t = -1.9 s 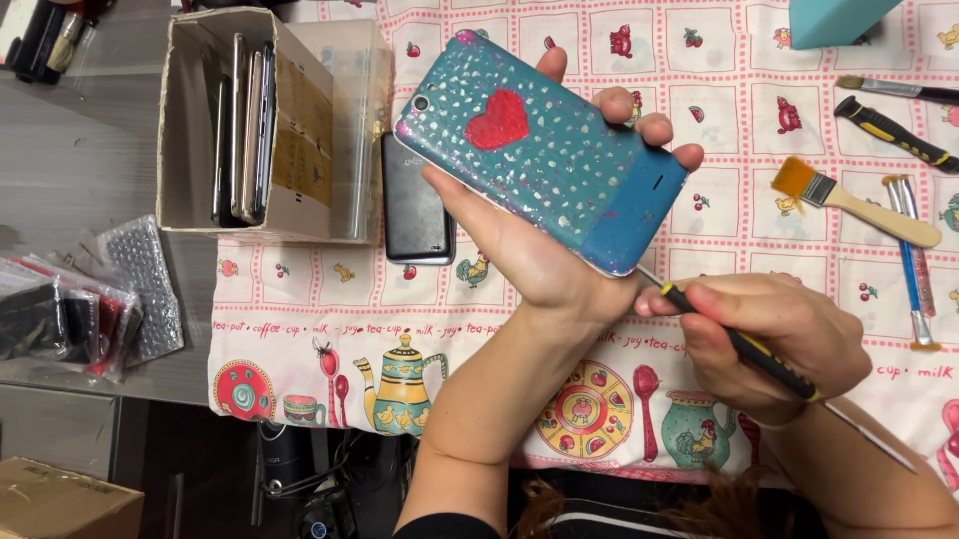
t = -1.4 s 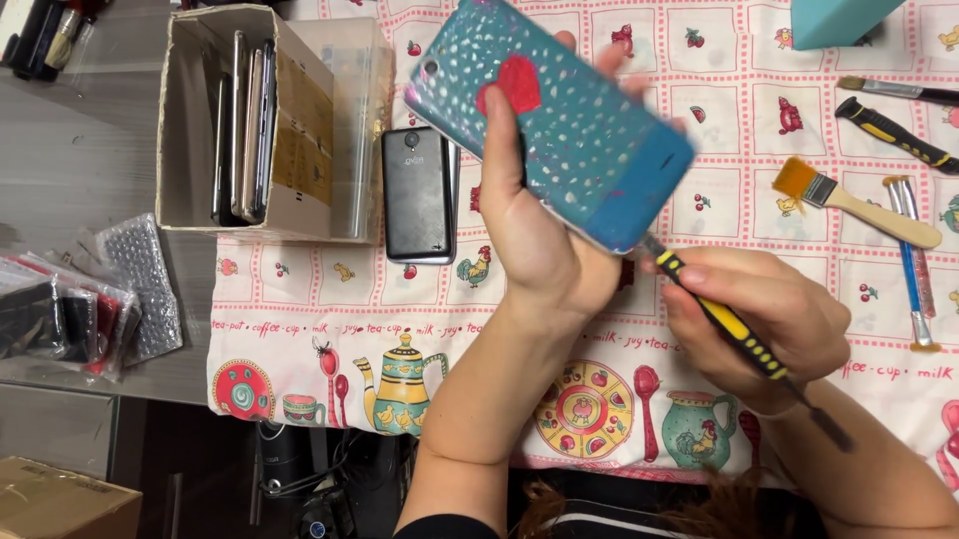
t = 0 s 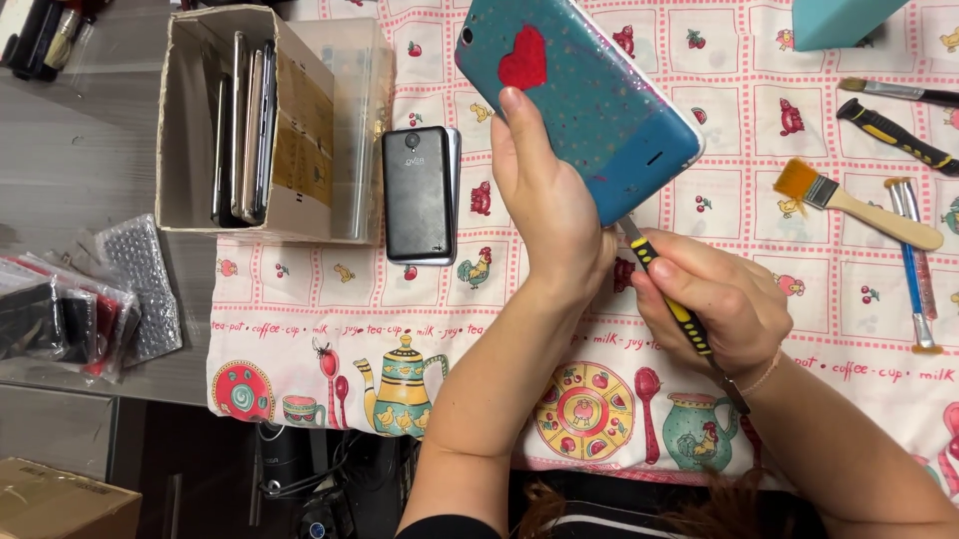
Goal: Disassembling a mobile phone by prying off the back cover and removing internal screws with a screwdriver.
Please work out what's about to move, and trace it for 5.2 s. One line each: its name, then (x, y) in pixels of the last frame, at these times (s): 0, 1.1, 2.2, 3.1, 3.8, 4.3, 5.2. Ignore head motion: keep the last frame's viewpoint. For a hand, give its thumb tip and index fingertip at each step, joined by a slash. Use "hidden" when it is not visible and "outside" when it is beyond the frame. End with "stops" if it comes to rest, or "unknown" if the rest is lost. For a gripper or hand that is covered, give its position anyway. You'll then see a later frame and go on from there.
white smartphone body: (578, 96) (594, 101) (605, 106) (612, 113) (615, 110) (608, 108) (628, 107)
teal back cover with red heart: (577, 94) (592, 100) (604, 105) (611, 111) (615, 107) (608, 105) (626, 104)
yellow and black metal pry tool: (679, 310) (723, 306) (726, 312) (742, 310) (786, 301) (775, 294) (873, 266)
left hand: (503, 97)/(538, 65) (521, 91)/(555, 69) (507, 106)/(543, 61) (533, 105)/(565, 81) (538, 102)/(562, 68) (535, 100)/(563, 83) (572, 90)/(578, 65)
right hand: (642, 273)/(663, 269) (674, 254)/(696, 258) (685, 260)/(708, 263) (702, 258)/(738, 252) (736, 258)/(744, 280) (720, 249)/(746, 248) (814, 242)/(840, 220)

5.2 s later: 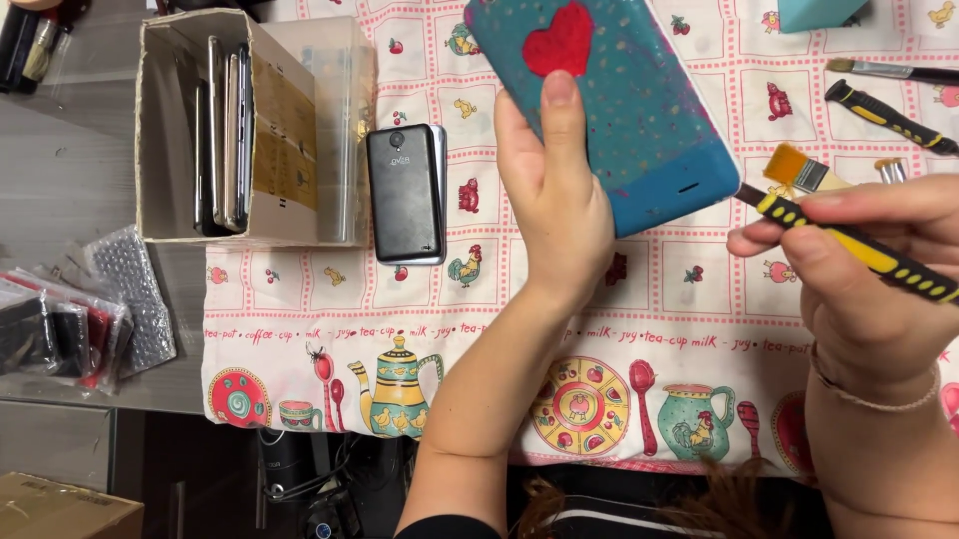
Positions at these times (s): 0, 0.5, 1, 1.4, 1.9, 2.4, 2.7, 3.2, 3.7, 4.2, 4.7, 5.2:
white smartphone body: (607, 99) (650, 106) (651, 106) (658, 130) (662, 138) (674, 151) (680, 155) (692, 165) (711, 166) (726, 173) (734, 183) (738, 185)
teal back cover with red heart: (605, 96) (649, 103) (650, 102) (656, 129) (660, 136) (674, 149) (680, 153) (692, 163) (711, 164) (726, 172) (734, 182) (738, 184)
yellow and black metal pry tool: (862, 252) (886, 240) (826, 275) (792, 271) (773, 282) (791, 266) (810, 254) (869, 229) (894, 233) (926, 228) (940, 206) (929, 154)
left hand: (548, 84)/(556, 57) (610, 76)/(619, 70) (622, 82)/(620, 4) (627, 96)/(647, 60) (638, 108)/(635, 18) (651, 120)/(657, 29) (656, 122)/(661, 31) (669, 134)/(681, 38) (687, 139)/(696, 34) (705, 156)/(720, 24) (711, 171)/(730, 47) (713, 175)/(735, 40)
right hand: (802, 229)/(828, 206) (814, 232)/(828, 226) (735, 254)/(769, 240) (701, 266)/(730, 244) (696, 259)/(747, 246) (711, 242)/(767, 231) (727, 228)/(787, 223) (793, 187)/(840, 185) (844, 176)/(881, 201) (877, 218)/(915, 204) (905, 187)/(939, 182) (954, 158)/(900, 164)

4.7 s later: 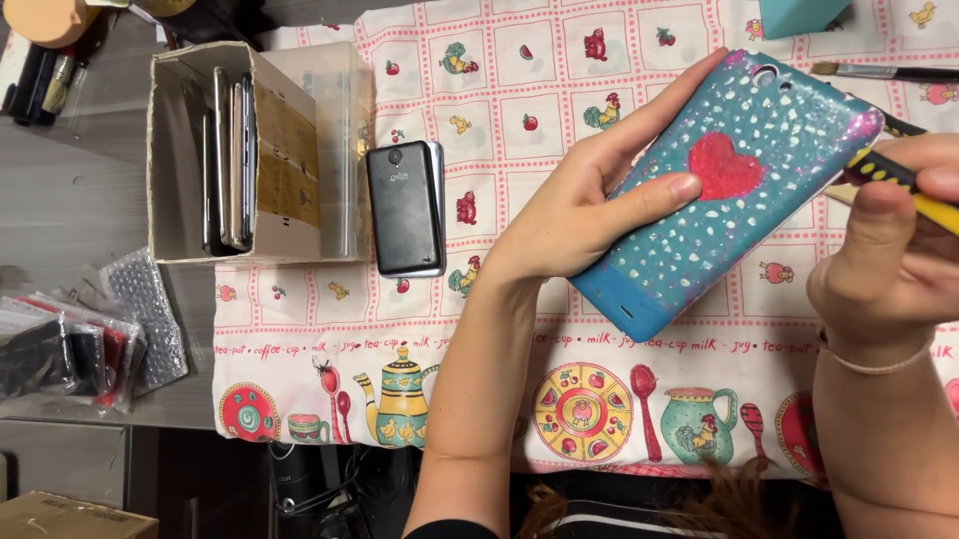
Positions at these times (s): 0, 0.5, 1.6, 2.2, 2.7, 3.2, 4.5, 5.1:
white smartphone body: (722, 192) (725, 194) (723, 266) (723, 153) (740, 160) (660, 91) (724, 96) (669, 84)
teal back cover with red heart: (722, 190) (725, 192) (723, 264) (723, 151) (740, 160) (660, 90) (724, 93) (667, 81)
yellow and black metal pry tool: (929, 207) (920, 155) (922, 170) (906, 141) (865, 150) (815, 165) hidden (744, 272)
left hand: (698, 181)/(712, 60) (699, 185)/(716, 54) (710, 261)/(779, 166) (706, 140)/(697, 75) (709, 159)/(734, 132) (629, 104)/(631, 77) (652, 121)/(642, 51) (606, 103)/(592, 53)
right hand: (893, 189)/(927, 182) (944, 158)/(892, 165) (921, 171)/(884, 174) (848, 106)/(837, 94) (768, 149)/(771, 110) (733, 155)/(747, 139) (949, 93)/(900, 57) (695, 253)/(715, 236)

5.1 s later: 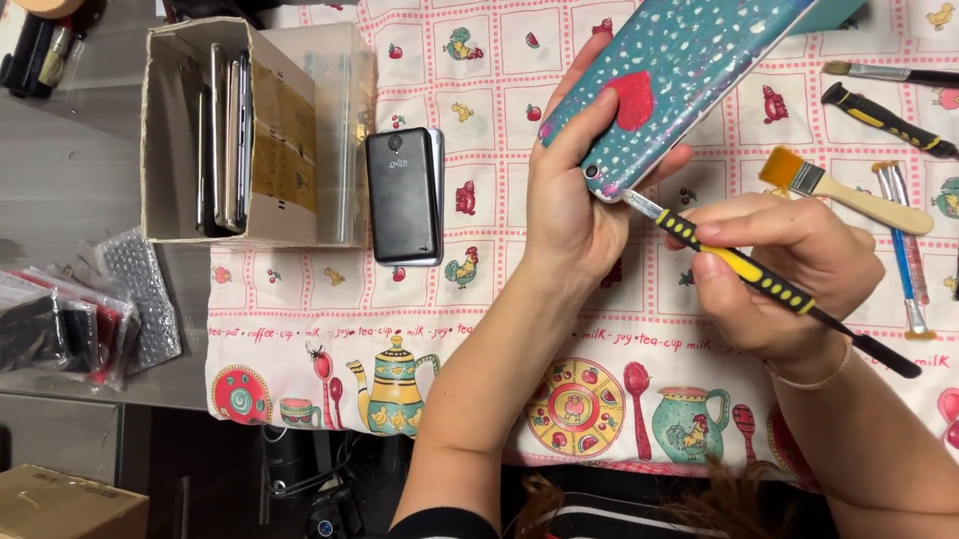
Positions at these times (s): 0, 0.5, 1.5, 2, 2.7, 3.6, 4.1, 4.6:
white smartphone body: (682, 75) (668, 68) (695, 80) (694, 79) (684, 81) (713, 92) (672, 178) (571, 83)
teal back cover with red heart: (680, 72) (667, 65) (695, 77) (696, 76) (684, 79) (716, 88) (675, 177) (576, 68)
yellow and black metal pry tool: (749, 271) (718, 288) (790, 193) (802, 239) (783, 251) (890, 166) (773, 166) (642, 111)
left hand: (616, 93)/(604, 41) (609, 96)/(588, 46) (632, 104)/(615, 47) (628, 104)/(616, 48) (618, 104)/(605, 49) (642, 111)/(631, 50) (639, 163)/(649, 101) (513, 75)/(586, 36)
right hand: (700, 250)/(722, 233) (676, 255)/(692, 244) (754, 164)/(779, 168) (756, 202)/(780, 199) (734, 215)/(755, 217) (864, 127)/(898, 119) (682, 254)/(734, 100) (557, 134)/(628, 43)

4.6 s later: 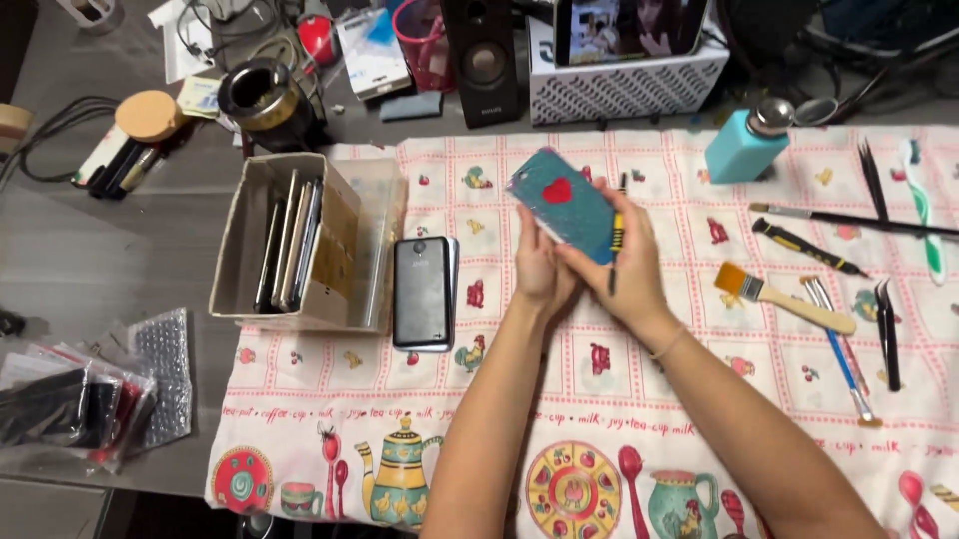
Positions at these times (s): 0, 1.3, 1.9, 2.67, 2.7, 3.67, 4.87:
white smartphone body: (562, 213) (576, 202) (604, 215) (581, 217) (583, 218) (444, 198) (639, 301)
teal back cover with red heart: (568, 204) (499, 188) stops
yellow and black metal pry tool: (617, 235) (668, 317) (659, 368) (660, 311) (653, 312) (616, 228) hidden
black phone battery: hidden (585, 224) (612, 236) (590, 238) (592, 239) (567, 190) (485, 210)
left hand: (518, 205)/(572, 181) (522, 183)/(617, 175) (547, 191)/(645, 185) (535, 185)/(623, 194) (537, 186)/(625, 196) (411, 186)/(454, 162) (629, 273)/(604, 239)
right hand: (554, 249)/(604, 189) (625, 289)/(622, 275) (621, 326)/(614, 311) (642, 292)/(629, 287) (633, 291)/(625, 285) (606, 193)/(617, 204) unknown

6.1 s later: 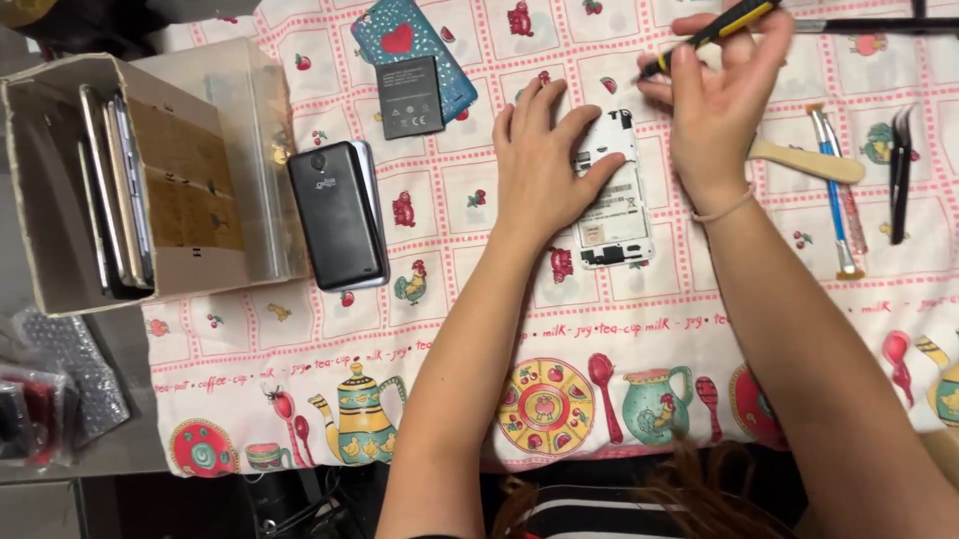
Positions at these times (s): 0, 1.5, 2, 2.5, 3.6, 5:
black and yellow screwdriver: (716, 30) (663, 60) (675, 54) (644, 54) (676, 50) (674, 60)
right hand: (684, 47)/(747, 11) (660, 77)/(705, 28) (654, 63)/(719, 3) (641, 63)/(665, 20) (676, 54)/(720, 7) (675, 61)/(723, 9)

